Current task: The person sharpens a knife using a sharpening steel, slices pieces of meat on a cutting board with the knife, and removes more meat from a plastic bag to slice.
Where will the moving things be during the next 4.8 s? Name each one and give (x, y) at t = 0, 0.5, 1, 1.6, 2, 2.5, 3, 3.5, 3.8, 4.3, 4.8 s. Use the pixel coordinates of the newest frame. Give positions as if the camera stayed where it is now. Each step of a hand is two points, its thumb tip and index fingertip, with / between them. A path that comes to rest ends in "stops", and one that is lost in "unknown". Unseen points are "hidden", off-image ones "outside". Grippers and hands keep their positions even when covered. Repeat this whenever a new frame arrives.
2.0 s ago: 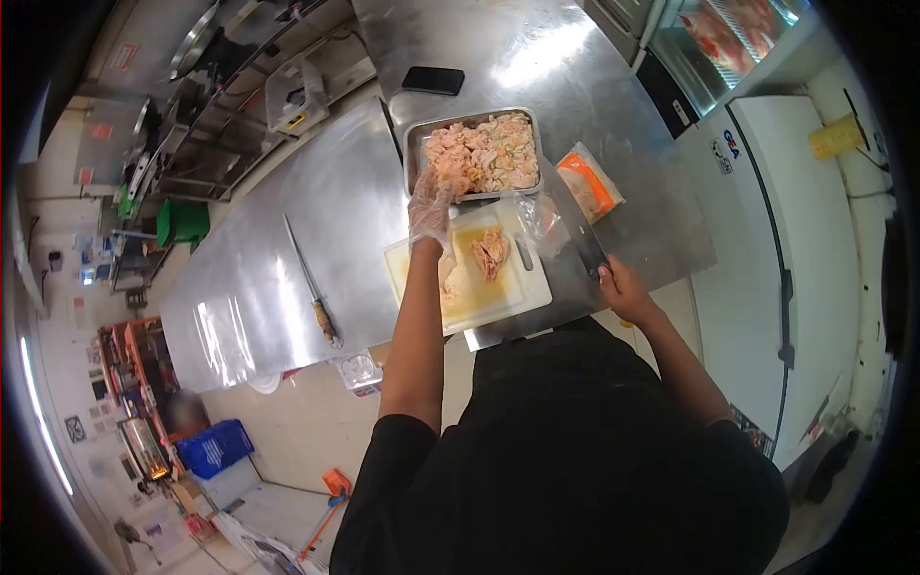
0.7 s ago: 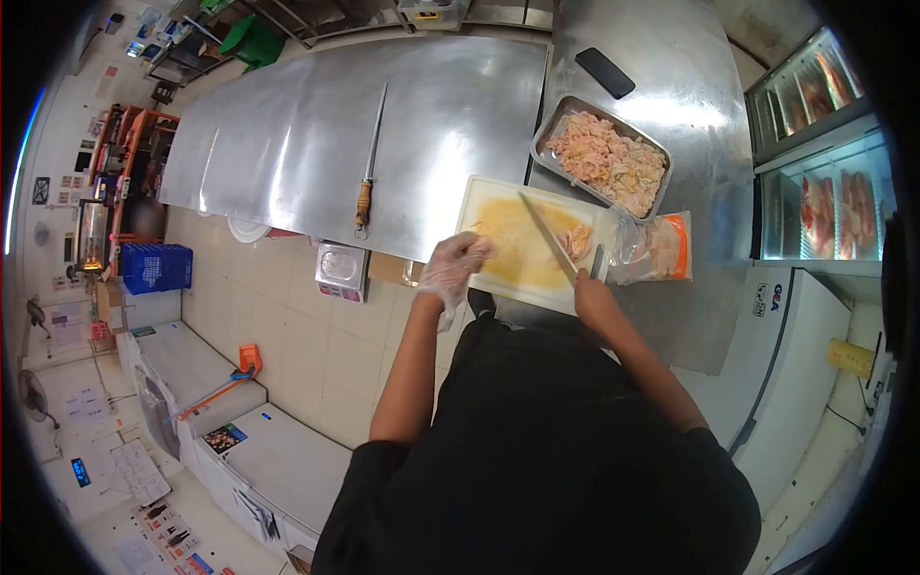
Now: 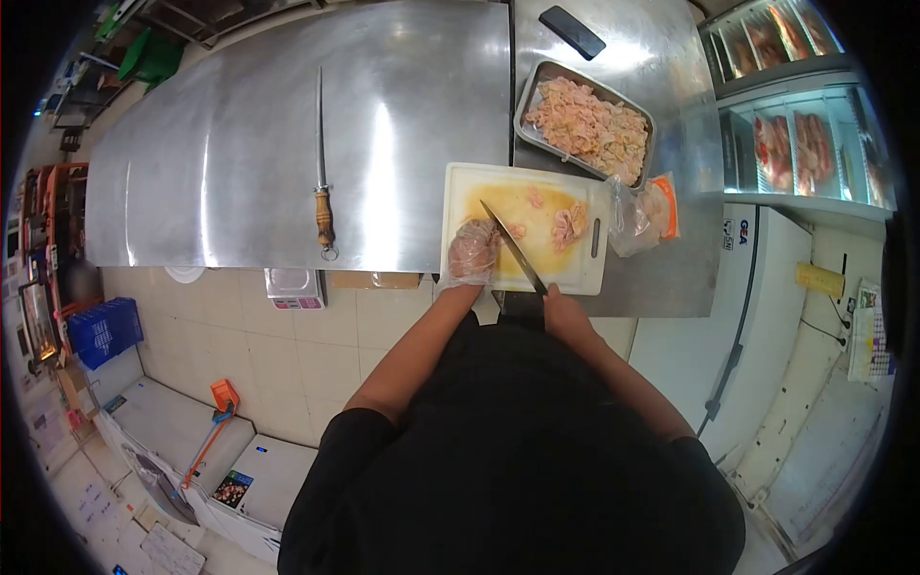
large knife with yellow handle: (517, 254) (512, 201) (644, 252) (675, 251) (618, 237) (543, 243) (480, 207) (527, 233) (491, 178) (511, 177) (623, 214)
raw chicken pieces: (492, 233) (496, 226) (541, 202) (574, 226) (563, 227) (495, 237) (495, 238) (512, 229) (507, 233) (520, 227) (492, 221)
left hand: (498, 234)/(492, 229) (500, 225)/(496, 222) (544, 207)/(545, 197) (571, 190)/(559, 184) (552, 227)/(535, 228) (495, 240)/(483, 242) (501, 241)/(496, 240) (516, 234)/(514, 231) (514, 234)/(509, 229) (526, 229)/(525, 223) (515, 214)/(508, 207)
right hand: (546, 299)/(552, 299) (533, 247)/(537, 246) (639, 301)/(636, 305) (670, 295)/(667, 297) (637, 280)/(637, 280) (578, 279)/(584, 278) (515, 248)/(521, 246) (556, 279)/(558, 275) (524, 223)/(525, 214) (538, 226)/(539, 222) (638, 265)/(637, 264)

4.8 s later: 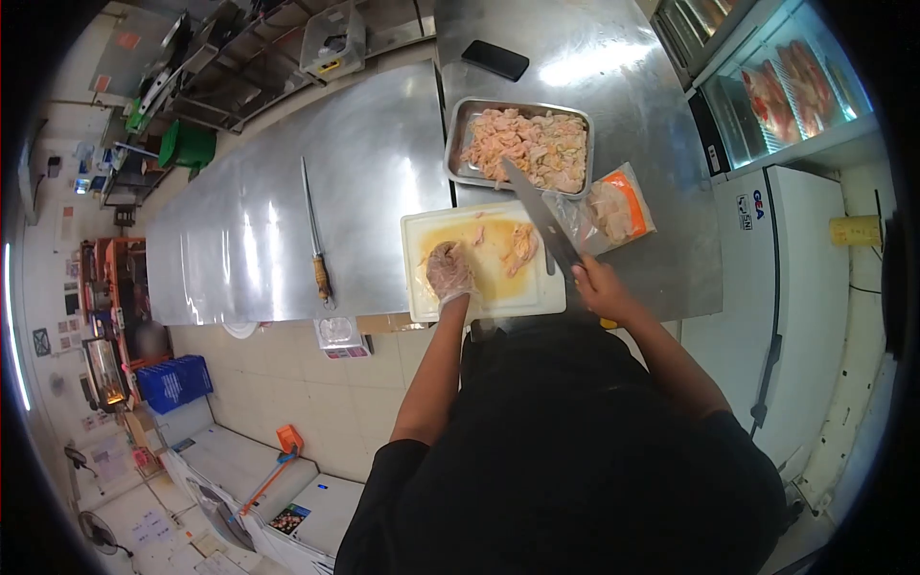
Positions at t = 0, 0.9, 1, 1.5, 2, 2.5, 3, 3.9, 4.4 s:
large knife with yellow handle: (548, 224) (597, 220) (601, 221) (593, 227) (504, 270) (494, 279) (437, 232) (441, 245) (468, 273)
raw chicken pieces: (444, 259) (449, 248) (455, 217) (519, 243) (464, 270) (460, 275) (465, 269) (449, 282) (436, 270)
left hand: (463, 249)/(458, 244) (463, 245)/(456, 238) (471, 213)/(461, 210) (519, 249)/(505, 251) (459, 274)/(461, 282) (457, 271)/(450, 266) (466, 266)/(465, 264) (456, 284)/(449, 285) (438, 273)/(431, 266)
right hand: (574, 273)/(579, 271) (628, 266)/(629, 264) (630, 267)/(631, 265) (625, 274)/(628, 273) (540, 297)/(546, 295) (532, 307)/(541, 306) (472, 265)/(480, 260) (485, 276)/(488, 273) (513, 307)/(513, 299)

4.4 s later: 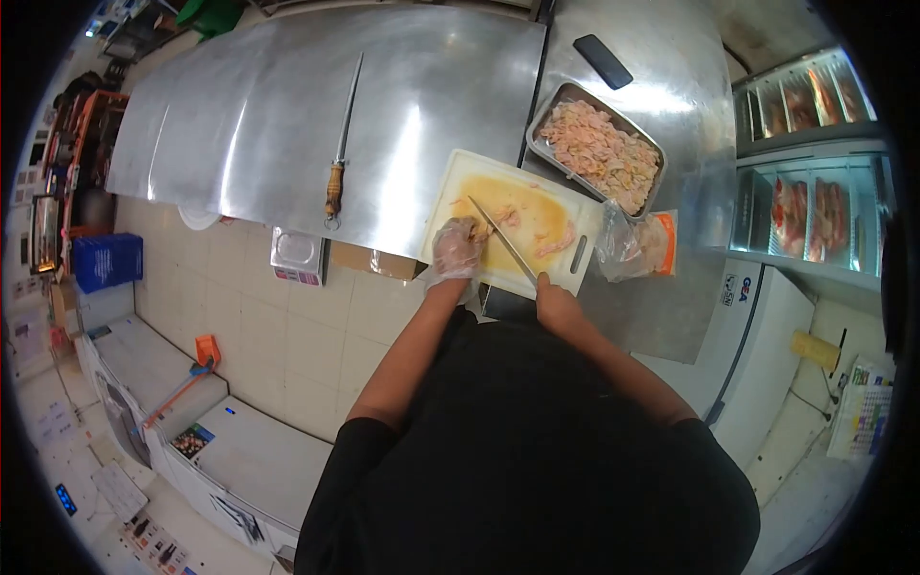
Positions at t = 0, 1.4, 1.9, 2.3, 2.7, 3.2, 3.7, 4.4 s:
large knife with yellow handle: (509, 246) (511, 235) (472, 190) (510, 234) (491, 188) (484, 172) (552, 225) (672, 257)
raw chicken pieces: (476, 230) (481, 224) (479, 226) (485, 218) (486, 223) (488, 225) (506, 221) (547, 215)
left hand: (479, 234)/(472, 223) (478, 226)/(472, 221) (485, 224)/(481, 224) (492, 218)/(490, 213) (489, 221)/(488, 217) (498, 228)/(497, 226) (518, 224)/(514, 213) (547, 206)/(548, 197)
right hand: (544, 296)/(544, 288) (535, 277)/(541, 279) (498, 237)/(500, 234) (535, 283)/(538, 279) (517, 236)/(520, 231) (508, 222)/(511, 216) (575, 274)/(575, 276) (670, 302)/(666, 301)

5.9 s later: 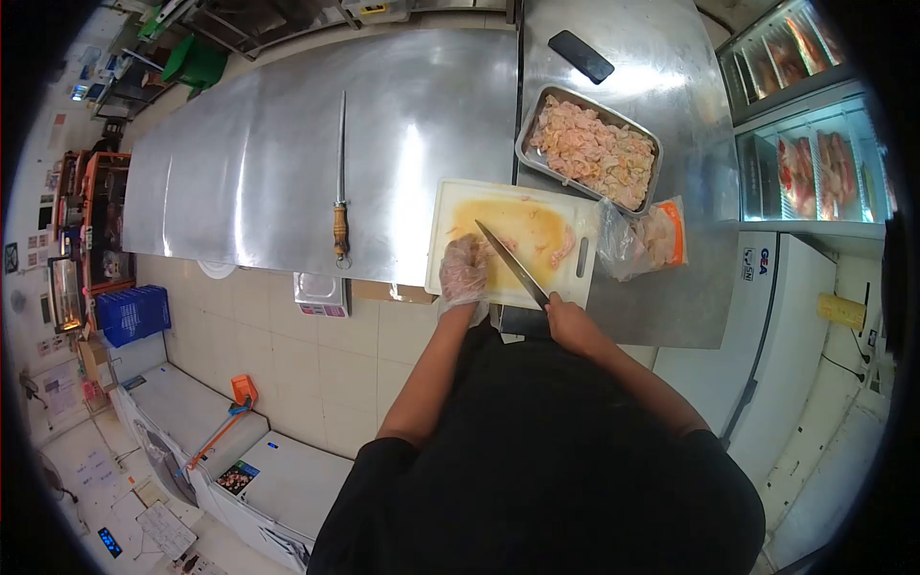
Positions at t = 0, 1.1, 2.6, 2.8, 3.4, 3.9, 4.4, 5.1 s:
large knife with yellow handle: (519, 269) (476, 192) (575, 249) (542, 258) (512, 263) (530, 258) (549, 225) (704, 258)
raw chicken pieces: (482, 250) (487, 241) (523, 255) (494, 258) (500, 260) (506, 253) (507, 244) hidden
left hand: (479, 250)/(469, 244) (494, 246)/(493, 243) (531, 254)/(519, 266) (505, 257)/(488, 265) (500, 263)/(495, 259) (510, 255)/(506, 251) (515, 247)/(510, 239) (630, 234)/(630, 232)
right hand: (549, 308)/(554, 309) (501, 234)/(505, 231) (607, 288)/(609, 287) (576, 293)/(580, 292) (544, 302)/(551, 300) (554, 303)/(560, 300) (566, 269)/(571, 270) (696, 304)/(692, 304)

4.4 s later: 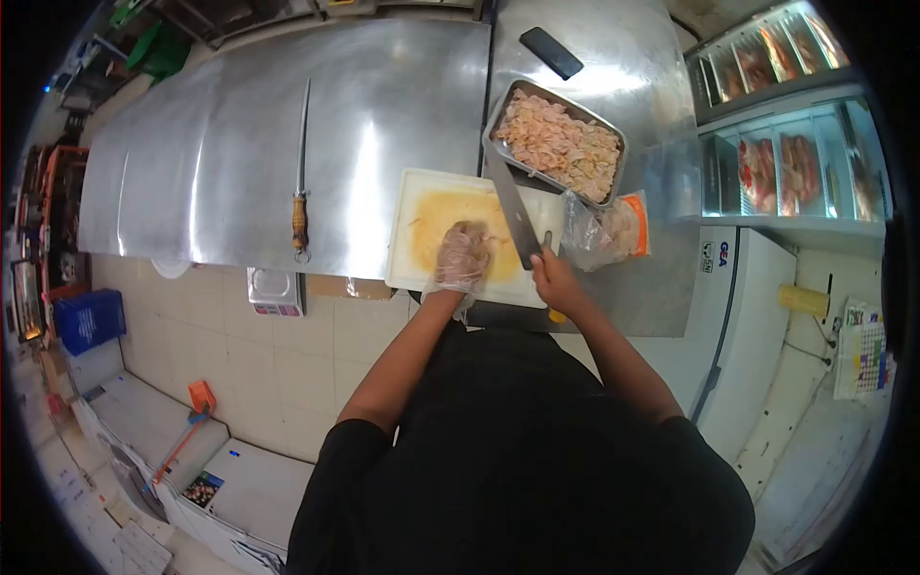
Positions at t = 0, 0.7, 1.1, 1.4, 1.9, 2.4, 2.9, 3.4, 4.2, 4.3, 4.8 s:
large knife with yellow handle: (516, 216) (669, 248) (676, 244) (683, 220) (685, 221) (676, 225) (666, 228) (646, 233) (484, 267) (500, 250) (485, 253)
clear and orange plastic meat bag: (607, 230) (607, 230) (615, 226) (627, 224) (623, 222) (618, 235) (593, 235) stops
clump of raw chicken strips: hidden hidden hidden (623, 223) (621, 221) (606, 239) (559, 227) (506, 219) (504, 221) (510, 218) (522, 205)
strip of raw chicken: hidden hidden hidden hidden hidden hidden hidden hidden (416, 239) (416, 234) (445, 240)
left hand: (482, 238)/(476, 229) (596, 226)/(596, 223) (604, 248)/(604, 233) (626, 247)/(642, 235) (631, 236)/(641, 224) (631, 254)/(640, 245) (563, 225)/(560, 218) (505, 225)/(492, 219) (420, 239)/(414, 236) (418, 239)/(418, 233) (454, 234)/(444, 230)
right hand: (534, 259)/(538, 260) (662, 293)/(658, 293) (664, 281)/(659, 284) (675, 253)/(671, 256) (678, 250)/(671, 251) (669, 261)/(661, 264) (664, 267)/(654, 265) (650, 259)/(642, 265) (525, 294)/(530, 296) (533, 287)/(538, 289) (515, 286)/(521, 291)

